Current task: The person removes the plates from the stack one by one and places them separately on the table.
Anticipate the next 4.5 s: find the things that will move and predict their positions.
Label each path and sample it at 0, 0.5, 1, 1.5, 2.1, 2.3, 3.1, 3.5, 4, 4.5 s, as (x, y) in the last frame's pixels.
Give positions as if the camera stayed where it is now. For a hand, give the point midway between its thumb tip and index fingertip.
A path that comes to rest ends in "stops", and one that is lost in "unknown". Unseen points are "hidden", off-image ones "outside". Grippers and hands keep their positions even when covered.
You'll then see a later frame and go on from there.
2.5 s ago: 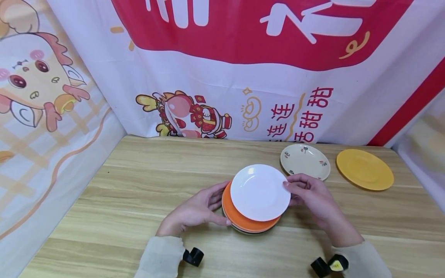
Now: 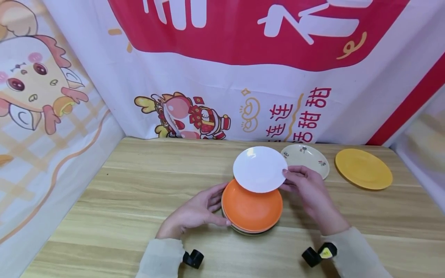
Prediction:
white plate: (260, 169) (262, 162) (259, 157) (258, 156) (254, 158) (252, 158) stops
right hand: (279, 168) (278, 165) (275, 160) (273, 160) (269, 161) (268, 163) (268, 165) (266, 164) (269, 165) (271, 174)

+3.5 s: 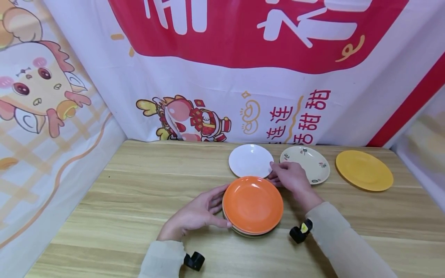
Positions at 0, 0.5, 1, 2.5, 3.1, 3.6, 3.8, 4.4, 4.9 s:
orange plate: (253, 205) (253, 205) (253, 205) (253, 204) (254, 205) (256, 204) (256, 204) (259, 204) (266, 203)
right hand: (267, 166) (269, 167) (272, 176) (272, 195) (273, 195) (274, 195) (274, 195) (277, 192) (282, 189)

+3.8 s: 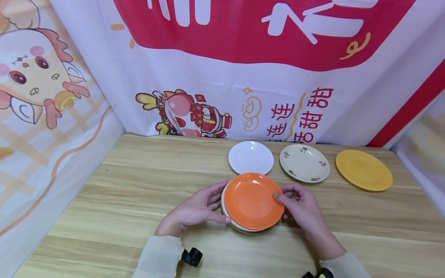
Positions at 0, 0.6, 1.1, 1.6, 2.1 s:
orange plate: (254, 201) (258, 201) (265, 200) (270, 197) (272, 196)
right hand: (273, 192) (276, 190) (281, 186) (287, 184) (289, 183)

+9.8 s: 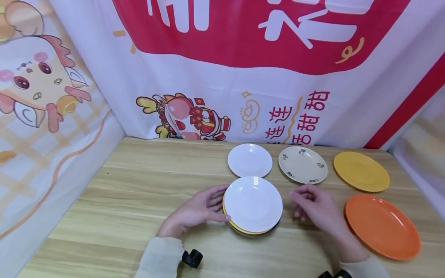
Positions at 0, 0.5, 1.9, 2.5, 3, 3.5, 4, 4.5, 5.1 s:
white plate: (253, 204) (253, 204) (254, 204) (254, 204) (255, 205) (255, 205) (255, 205) (254, 206) (265, 205)
right hand: (286, 192) (278, 197) (274, 200) (275, 200) (275, 200) (275, 200) (276, 200) (274, 201) (283, 195)

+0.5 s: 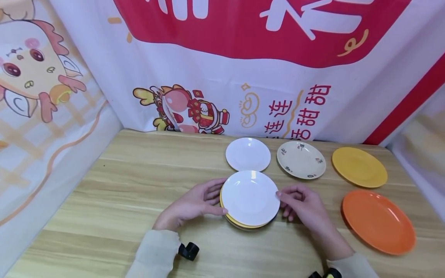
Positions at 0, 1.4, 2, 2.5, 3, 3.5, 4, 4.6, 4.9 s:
white plate: (251, 198) (251, 198) (252, 198) (252, 199) (252, 199) (252, 199) (251, 200) (262, 199) (266, 196)
right hand: (275, 191) (272, 194) (272, 194) (272, 194) (273, 194) (273, 194) (272, 195) (281, 190) (285, 187)

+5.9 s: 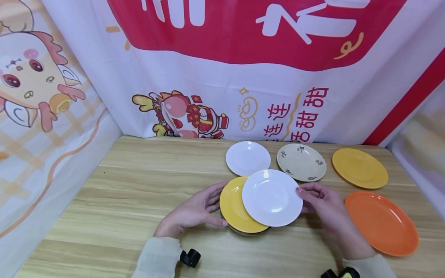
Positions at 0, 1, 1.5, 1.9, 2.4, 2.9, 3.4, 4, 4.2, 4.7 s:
white plate: (273, 198) (283, 198) (299, 201) (311, 205) (313, 208) (309, 209) stops
right hand: (291, 189) (301, 191) (320, 192) (331, 195) (334, 197) (330, 202) (328, 206) stops

